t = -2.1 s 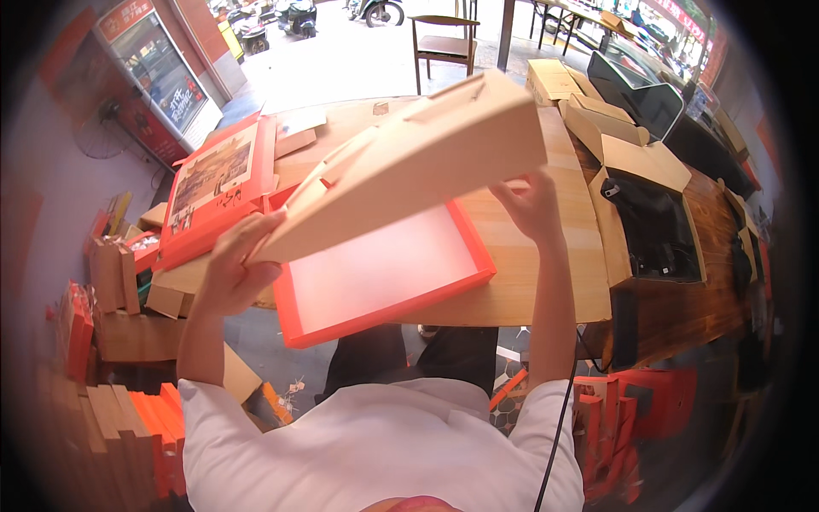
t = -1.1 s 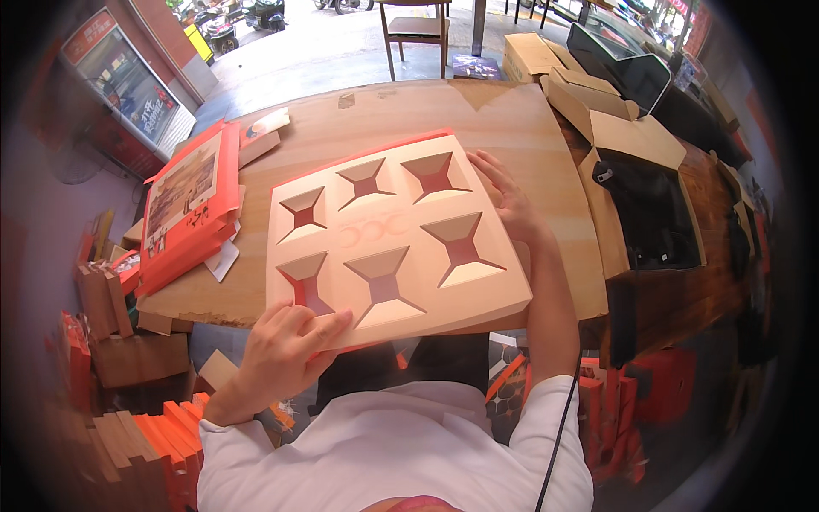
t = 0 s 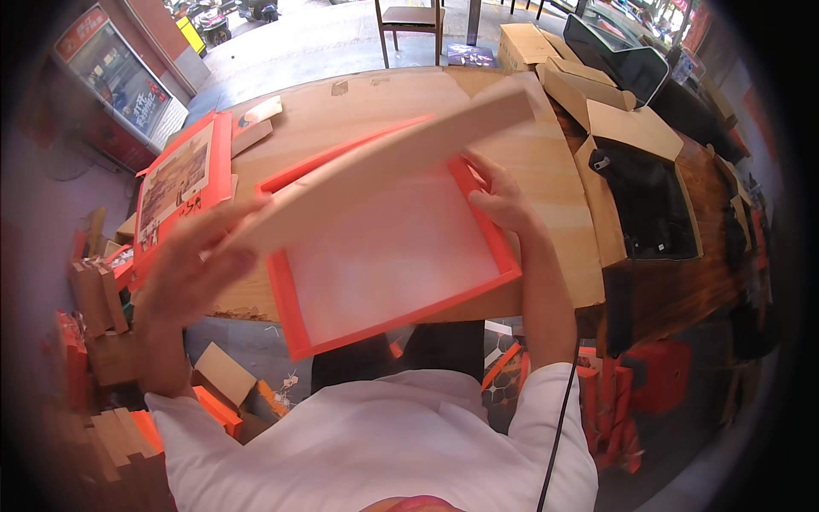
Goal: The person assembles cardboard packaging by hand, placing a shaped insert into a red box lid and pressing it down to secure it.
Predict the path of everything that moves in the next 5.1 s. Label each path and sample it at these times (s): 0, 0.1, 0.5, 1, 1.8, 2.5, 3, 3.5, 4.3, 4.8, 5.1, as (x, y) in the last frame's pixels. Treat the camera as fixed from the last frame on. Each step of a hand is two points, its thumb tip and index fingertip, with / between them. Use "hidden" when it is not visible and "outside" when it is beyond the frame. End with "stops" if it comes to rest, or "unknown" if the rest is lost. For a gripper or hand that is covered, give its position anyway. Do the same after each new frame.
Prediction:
beige cardboard insert with six cutouts: (381, 169) (369, 142) (381, 154) (364, 148) (375, 235) (375, 226) (373, 191) (381, 193) (375, 187) (371, 184) (370, 182)
red box lid with white interior: (386, 241) (385, 243) (394, 251) (392, 253) (367, 229) (374, 225) (382, 196) (398, 196) (399, 194) (386, 191) (370, 194)
left hand: (252, 259)/(265, 211) (225, 221)/(247, 179) (201, 218)/(236, 178) (193, 202)/(228, 171) (326, 330)/(339, 295) (358, 325)/(365, 292) (361, 267)/(381, 233) (419, 272)/(437, 231) (413, 250)/(423, 227) (401, 256)/(415, 236) (292, 253)/(299, 216)
right hand: (472, 193)/(464, 146) (474, 191)/(463, 140) (473, 191)/(465, 138) (476, 185)/(459, 149) (489, 166)/(463, 155) (467, 201)/(453, 166) (464, 176)/(460, 154) (460, 184)/(456, 160) (455, 180)/(455, 161) (457, 198)/(450, 165) (468, 198)/(455, 162)

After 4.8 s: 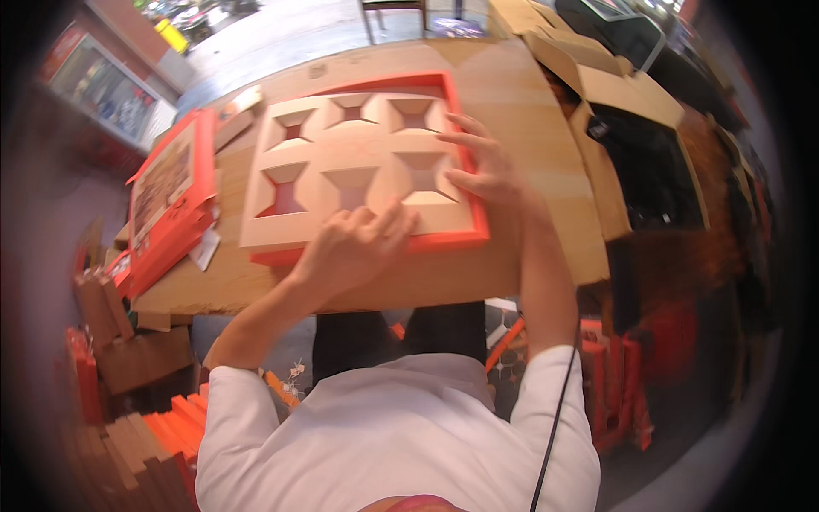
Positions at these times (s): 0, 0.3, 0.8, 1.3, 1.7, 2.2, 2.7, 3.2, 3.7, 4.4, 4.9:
beige cardboard insert with six cutouts: (358, 164) (358, 162) (351, 162) (362, 157) (387, 160) (394, 173) (383, 181) (383, 200) (363, 188) (389, 172) (396, 167)
red box lid with white interior: (371, 170) (366, 173) (359, 178) (369, 172) (388, 165) (396, 176) (388, 184) (387, 202) (367, 189) (394, 176) (398, 173)
left hand: (393, 237)/(406, 215) (280, 242)/(283, 203) (277, 246)/(261, 216) (291, 252)/(275, 227) (274, 200)/(267, 178) (296, 176)/(290, 155) (287, 197)/(278, 167) (303, 194)/(304, 158) (304, 186)/(300, 161) (292, 149)/(271, 121) (281, 177)/(280, 181)
right hand: (450, 173)/(441, 139) (462, 172)/(446, 136) (467, 174)/(446, 137) (473, 156)/(475, 115) (492, 152)/(496, 126) (521, 123)/(526, 129) (546, 121)/(538, 115) (525, 119)/(519, 111) (469, 203)/(462, 150) (514, 225)/(497, 150) (501, 131)/(521, 112)

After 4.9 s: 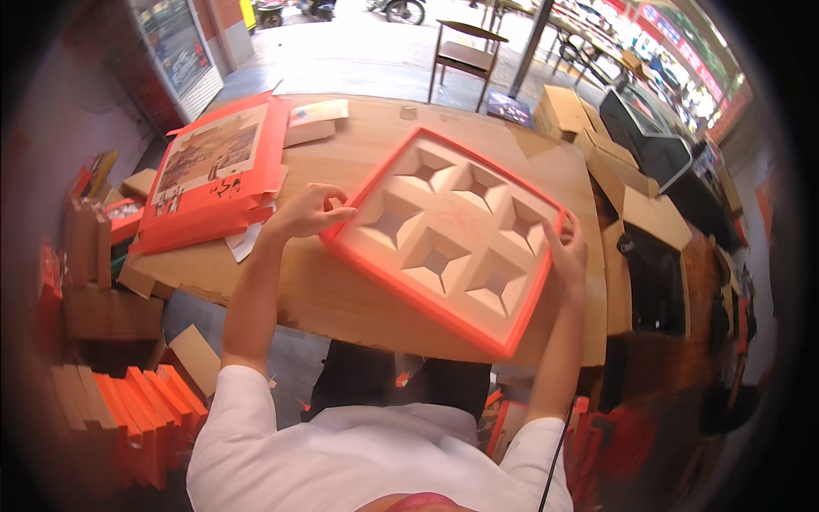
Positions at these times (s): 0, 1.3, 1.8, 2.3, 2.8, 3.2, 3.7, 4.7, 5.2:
beige cardboard insert with six cutouts: (454, 230) (429, 251) (425, 248) (431, 252) (442, 228) stops
red box lid with white interior: (452, 236) (424, 252) (423, 250) (429, 254) (442, 229) stops
left hand: (347, 203)/(340, 205) (477, 252)/(499, 207) (425, 204)/(443, 174) (358, 253)/(375, 225) (384, 226)/(388, 214) (393, 226)/(387, 214) (392, 225)/(388, 212) (411, 259)/(442, 258) (412, 262)/(421, 266)
right hand: (546, 224)/(563, 211) (516, 223)/(518, 191) (516, 221)/(521, 190) (525, 224)/(527, 196) (486, 231)/(487, 188) (454, 243)/(438, 198) (456, 236)/(439, 200) (427, 318)/(445, 291) (429, 317)/(452, 297)

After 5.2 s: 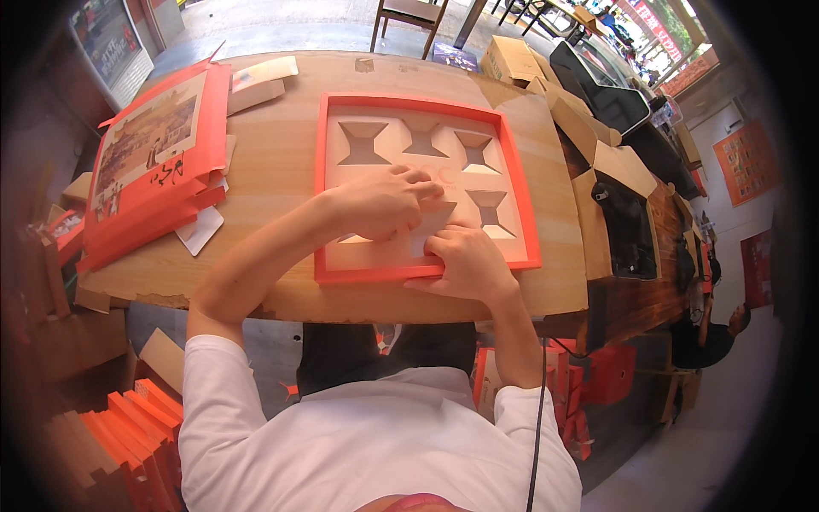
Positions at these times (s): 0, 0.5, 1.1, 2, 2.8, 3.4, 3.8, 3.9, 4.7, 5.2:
left hand: (389, 224)/(399, 227) (387, 227)/(408, 227) (388, 227)/(403, 225) (386, 226)/(402, 227) (387, 224)/(400, 224) (393, 222)/(421, 213) (390, 224)/(401, 226) stops
right hand: (416, 281)/(437, 258) (413, 283)/(438, 260) (455, 223)/(477, 220) (478, 250)/(493, 228) (505, 204)/(524, 174) (493, 202)/(495, 168) (485, 191)/(482, 173) (485, 189)/(483, 173) (483, 190)/(477, 172) (480, 189)/(463, 150)

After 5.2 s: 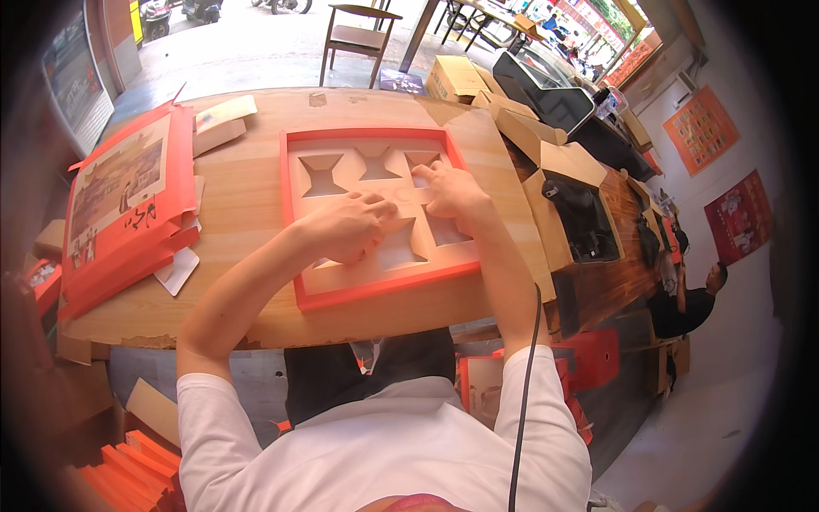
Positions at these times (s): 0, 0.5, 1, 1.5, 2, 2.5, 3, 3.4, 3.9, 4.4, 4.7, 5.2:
left hand: (355, 247)/(366, 248) (355, 247)/(367, 249) (355, 247)/(371, 245) (358, 254)/(375, 233) (345, 308)/(349, 258) (353, 307)/(359, 254) (298, 174)/(302, 146) (300, 174)/(310, 154) (301, 177)/(318, 163) stops
right hand: (436, 206)/(416, 171) (427, 206)/(410, 167) (427, 207)/(410, 163) (445, 245)/(447, 226) (431, 286)/(452, 253) (438, 273)/(448, 247) (351, 181)/(367, 154) (348, 179)/(357, 151) (347, 178)/(367, 163) (347, 177)/(368, 158) (346, 181)/(366, 152) (346, 182)/(364, 173)

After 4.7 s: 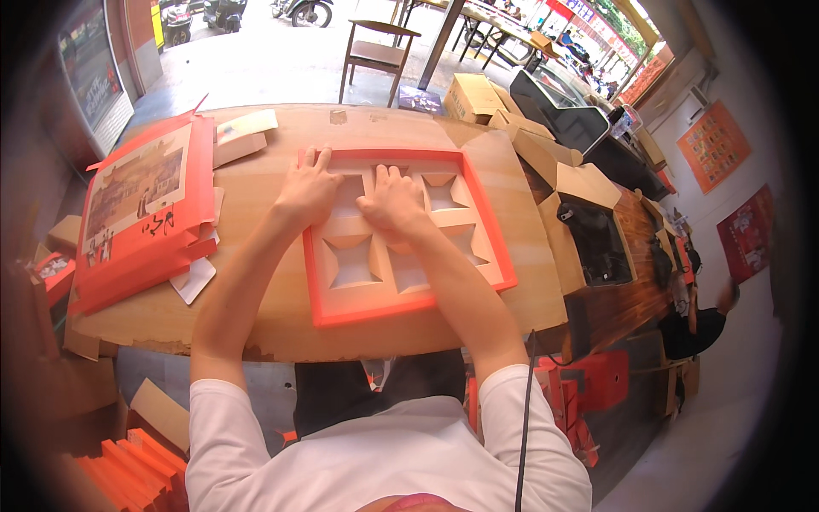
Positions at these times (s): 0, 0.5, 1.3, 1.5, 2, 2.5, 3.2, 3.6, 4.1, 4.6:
right hand: (365, 200)/(385, 172) (365, 201)/(383, 193) (384, 191)/(396, 187) (387, 197)/(399, 195) (386, 195)/(400, 208) (388, 194)/(406, 209) (384, 195)/(391, 172) (381, 197)/(390, 169) (380, 198)/(389, 169) (386, 193)/(390, 174)

